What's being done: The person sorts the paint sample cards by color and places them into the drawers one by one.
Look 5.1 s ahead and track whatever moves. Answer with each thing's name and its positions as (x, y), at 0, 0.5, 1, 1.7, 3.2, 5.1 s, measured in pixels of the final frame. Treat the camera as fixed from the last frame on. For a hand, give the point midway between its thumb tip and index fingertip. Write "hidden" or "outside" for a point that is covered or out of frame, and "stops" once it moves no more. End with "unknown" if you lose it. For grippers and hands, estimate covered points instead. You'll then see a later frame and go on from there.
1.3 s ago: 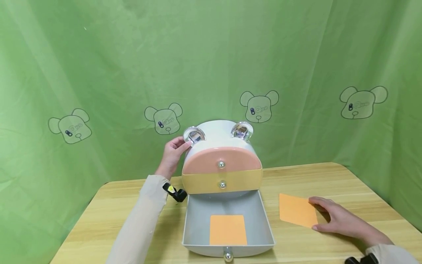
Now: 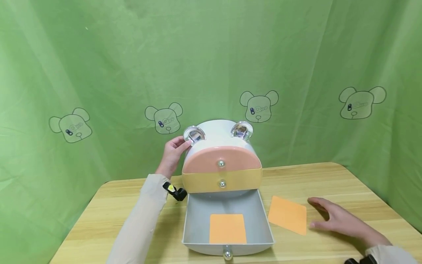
orange paint sample card: (288, 215) (288, 215) (287, 215) (287, 213) (293, 200) (229, 223)
right hand: (318, 208) (312, 217) (310, 217) (310, 214) (319, 193) (241, 261)

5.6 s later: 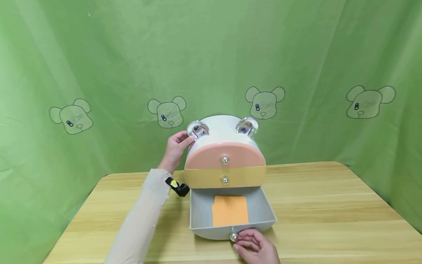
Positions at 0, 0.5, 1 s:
orange paint sample card: (231, 210) (228, 199) hidden
grey drawer with pearl knob: (232, 211) (228, 203) (226, 197)
right hand: (246, 237) (239, 219) (235, 203)

